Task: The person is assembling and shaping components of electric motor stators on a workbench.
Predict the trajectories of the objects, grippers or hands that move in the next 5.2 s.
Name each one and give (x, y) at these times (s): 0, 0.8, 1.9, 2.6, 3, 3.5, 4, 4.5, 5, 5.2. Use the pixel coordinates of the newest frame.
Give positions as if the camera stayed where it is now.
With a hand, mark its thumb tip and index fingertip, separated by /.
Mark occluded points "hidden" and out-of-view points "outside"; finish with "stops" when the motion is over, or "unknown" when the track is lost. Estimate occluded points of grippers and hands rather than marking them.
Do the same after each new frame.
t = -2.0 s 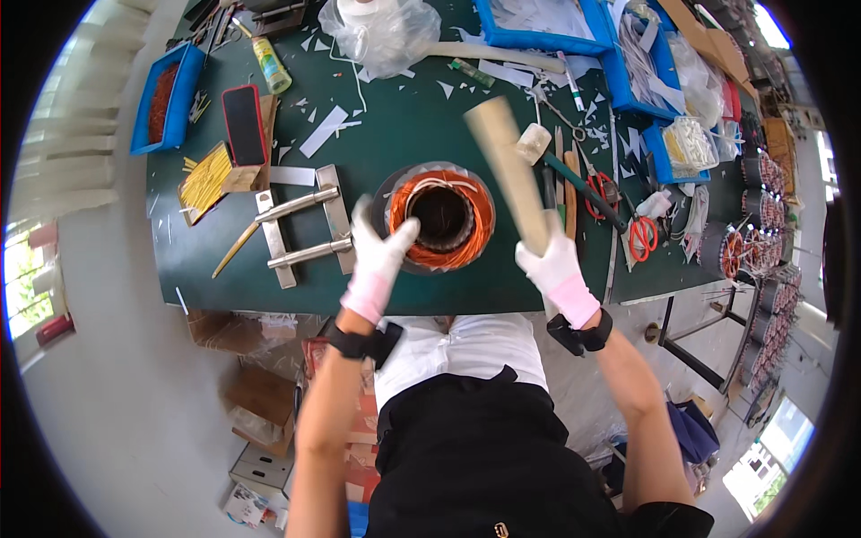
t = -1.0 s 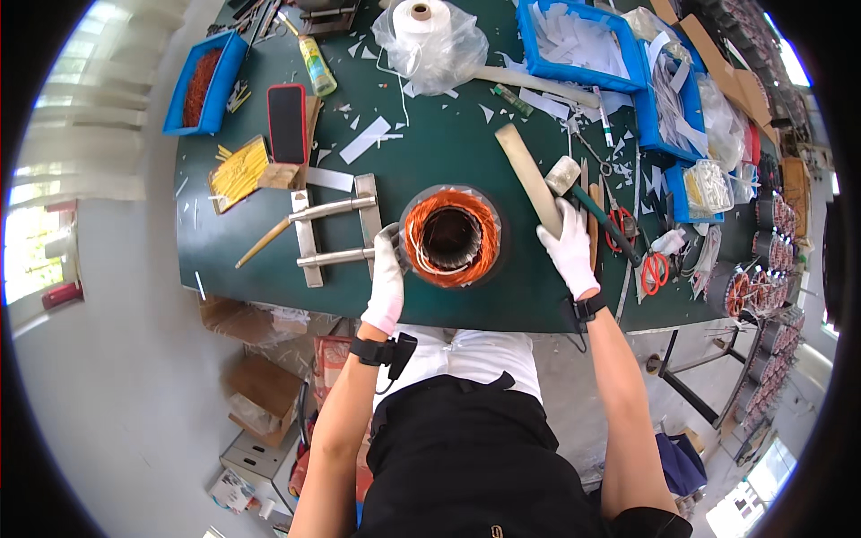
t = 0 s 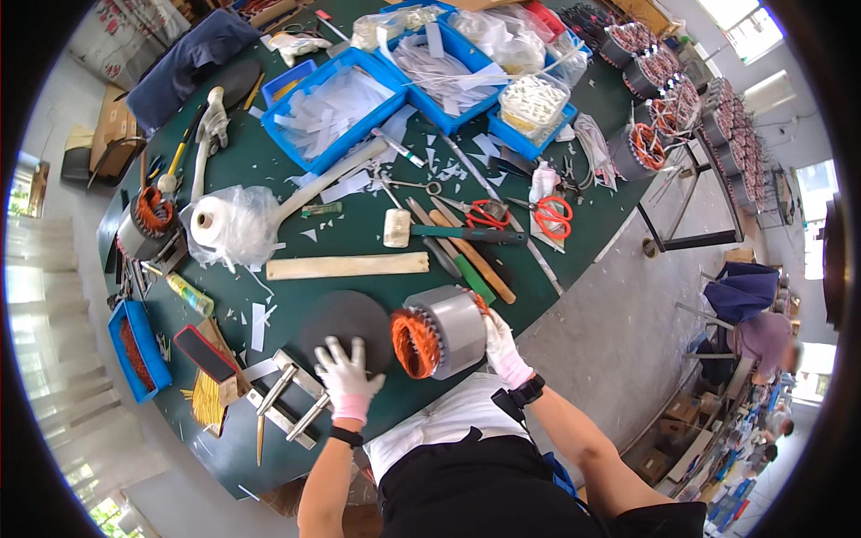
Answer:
stator with copper windings: (439, 332) (415, 333) (417, 318) (404, 325) (410, 329) (422, 318) stops
dark round turntable disc: (346, 335) (309, 318) stops
orange-handled scissors: (549, 215) (541, 214) (495, 352) (548, 232) stops
red-handled scissors: (482, 211) (482, 211) (482, 211) (482, 211) (482, 211) (490, 185) (487, 350) stops
left hand: (377, 377)/(353, 341) (373, 330)/(383, 332) (368, 299)/(381, 306) (362, 299)/(376, 306) (364, 303)/(376, 311) (370, 297)/(382, 310) (395, 324)/(391, 307) (411, 333)/(407, 310) (413, 333)/(412, 309) (401, 329)/(393, 306)
right hand: (476, 318)/(468, 315) (556, 217)/(538, 192) (497, 342)/(482, 356) (550, 231)/(557, 207) (501, 190)/(502, 173) (494, 204)/(482, 177) (488, 344)/(475, 366) (486, 352)/(477, 368) stops

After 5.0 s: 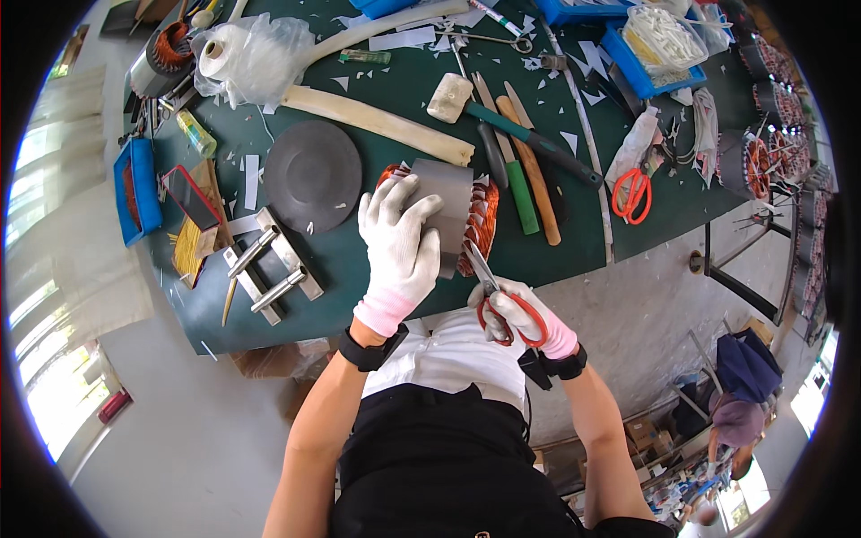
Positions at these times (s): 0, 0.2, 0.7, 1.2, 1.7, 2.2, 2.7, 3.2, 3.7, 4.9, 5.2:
stator with copper windings: (443, 215) (440, 215) (435, 216) (437, 224) (442, 231) (431, 231) (433, 231) (432, 237) (429, 245) (432, 253) (431, 255)
red-handled scissors: (496, 295) (503, 295) (508, 280) (500, 293) (505, 309) (503, 315) (493, 306) (493, 311) (504, 306) (503, 318) (502, 325)
left hand: (426, 234)/(436, 204) (413, 224)/(413, 191) (399, 161)/(390, 171) (394, 177)/(403, 190) (398, 191)/(407, 199) (451, 280)/(449, 225) (459, 274)/(451, 222) (461, 286)/(450, 235) (456, 297)/(448, 251) (454, 307)/(450, 271) (455, 310)/(450, 274)
right hand: (494, 293)/(478, 308) (497, 292)/(479, 307) (506, 271)/(483, 296) (498, 280)/(478, 307) (503, 305)/(485, 323) (502, 307)/(476, 322) (494, 295)/(470, 315) (498, 292)/(473, 315) (503, 285)/(478, 320) (500, 306)/(481, 336) (501, 310)/(478, 340)

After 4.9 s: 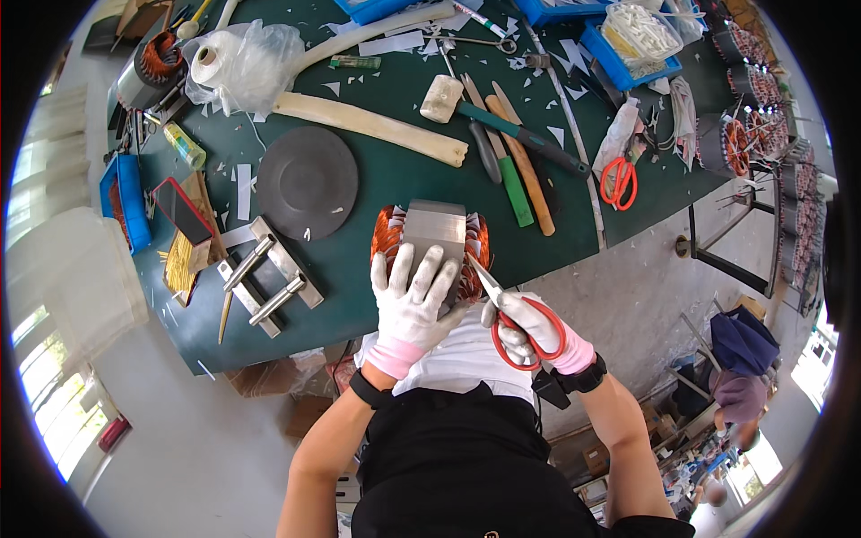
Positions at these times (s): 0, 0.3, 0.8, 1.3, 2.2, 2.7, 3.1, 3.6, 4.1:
stator with copper windings: (432, 252) (432, 254) (429, 256) (430, 270) (434, 236) (431, 233) (429, 243) (428, 253) (430, 257)
red-handled scissors: (509, 308) (508, 315) (511, 318) (495, 322) (496, 294) (498, 286) (499, 300) (497, 311) (500, 315)
left hand: (457, 304)/(453, 267) (458, 306)/(453, 270) (452, 311)/(451, 278) (390, 233)/(390, 244) (383, 217)/(397, 217) (392, 180)/(397, 200) (385, 205)/(391, 222) (382, 223)/(389, 235) (384, 234)/(390, 243)
right hand: (505, 296)/(488, 328) (507, 300)/(485, 333) (502, 311)/(490, 338) (494, 314)/(474, 336) (497, 276)/(475, 309) (505, 260)/(473, 294) (506, 277)/(479, 314) (500, 293)/(477, 322) (502, 302)/(481, 332)

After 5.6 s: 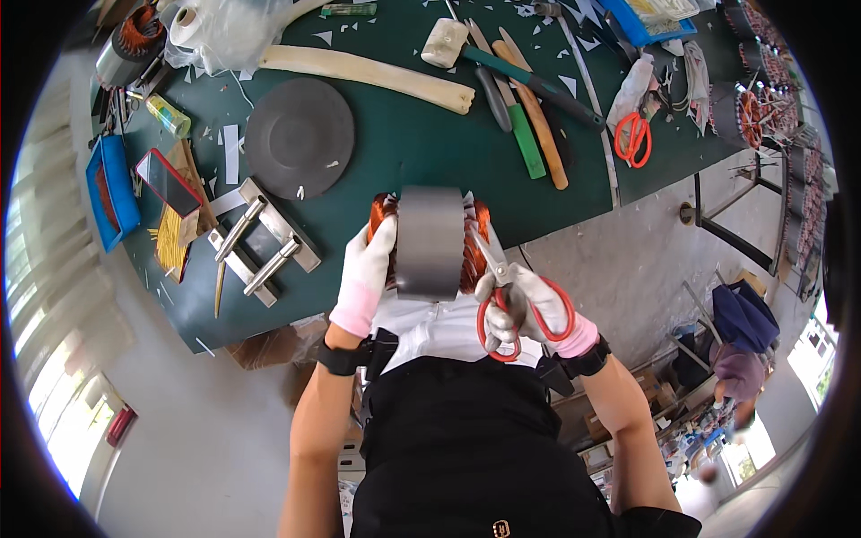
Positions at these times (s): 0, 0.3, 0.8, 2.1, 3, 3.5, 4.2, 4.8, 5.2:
stator with copper windings: (430, 243) (430, 235) (427, 203) (433, 237) (434, 242) (433, 249) (418, 201) stops
red-handled scissors: (509, 288) (506, 272) (506, 260) (512, 289) (513, 293) (529, 278) (509, 193) (534, 252) (500, 255)
left hand: (385, 230)/(394, 232) (380, 200)/(395, 211) (380, 169)/(397, 178) (387, 245)/(390, 228) (389, 260)/(389, 235) (390, 269)/(396, 254) (375, 199)/(367, 186) (448, 258)/(476, 236) (379, 208)/(365, 199)
right hand: (513, 261)/(484, 298) (508, 242)/(482, 286) (510, 243)/(482, 276) (505, 274)/(495, 309) (508, 278)/(498, 314) (516, 273)/(507, 293) (479, 199)/(483, 170) (541, 238)/(504, 249) (500, 242)/(479, 275)

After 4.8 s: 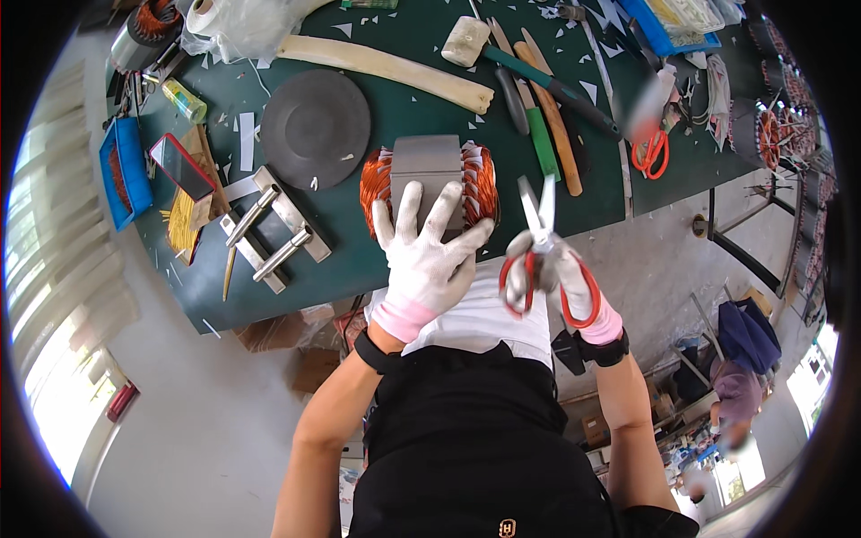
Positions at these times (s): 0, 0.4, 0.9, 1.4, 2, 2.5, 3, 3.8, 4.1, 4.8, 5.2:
stator with copper windings: (428, 188) (429, 194) (432, 195) (436, 202) (440, 226) (435, 226) (435, 229) (447, 222) (444, 223) (414, 251) (353, 183)
dark round turntable disc: (315, 129) (315, 129) (315, 129) (315, 129) (315, 129) (315, 129) (315, 129) (315, 129) (322, 129) (350, 181) (350, 181)
red-handled scissors: (545, 256) (510, 256) (517, 258) (514, 264) (514, 293) (511, 282) (512, 286) (594, 164) stops
left hand: (459, 254)/(488, 234) (393, 200)/(380, 190) (381, 160)/(393, 168) (383, 179)/(392, 181) (391, 197)/(400, 207) (387, 196)/(397, 201) (387, 203)/(396, 206) (344, 151)/(342, 156) (329, 92)/(296, 72) (375, 234)/(381, 235) (383, 228)/(357, 207)
right hand: (552, 242)/(515, 250) (511, 242)/(488, 273) (507, 250)/(495, 277) (513, 244)/(492, 278) (509, 277)/(493, 308) (516, 262)/(493, 295) (514, 266)/(490, 299) (589, 202)/(607, 165) (482, 230)/(479, 215) (443, 271)/(445, 255) (446, 126)/(446, 103)

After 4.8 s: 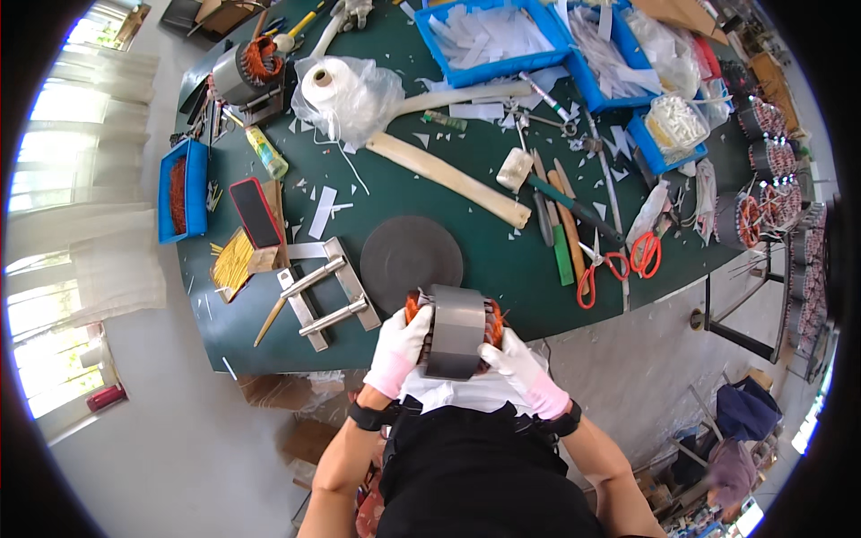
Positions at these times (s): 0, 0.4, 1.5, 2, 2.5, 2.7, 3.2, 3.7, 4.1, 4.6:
stator with copper windings: (455, 331) (419, 267) (399, 251) (410, 239) (412, 251) (425, 245) (401, 262) (411, 268) (416, 263) (402, 272)
flat pale wooden paddle: (451, 178) (443, 172) outside (602, 145) (438, 174) (508, 175) (412, 222) (388, 136) (551, 74) (422, 256)
left hand: (429, 311)/(430, 314) (438, 307)/(422, 286) (449, 254)/(430, 268) (460, 244)/(440, 254) (456, 274)/(431, 276) (476, 260)/(450, 270) (445, 279)/(423, 284) (466, 278)/(442, 284) (472, 269)/(448, 281) (451, 281)/(430, 291)
right hand: (480, 347)/(479, 337) (490, 233)/(493, 215) (520, 185)/(516, 131) (510, 255)/(505, 223) (521, 234)/(532, 191) (519, 271)/(530, 234) (486, 267)/(501, 238) (497, 265)/(514, 220) (531, 234)/(533, 196) (492, 295)/(503, 265)

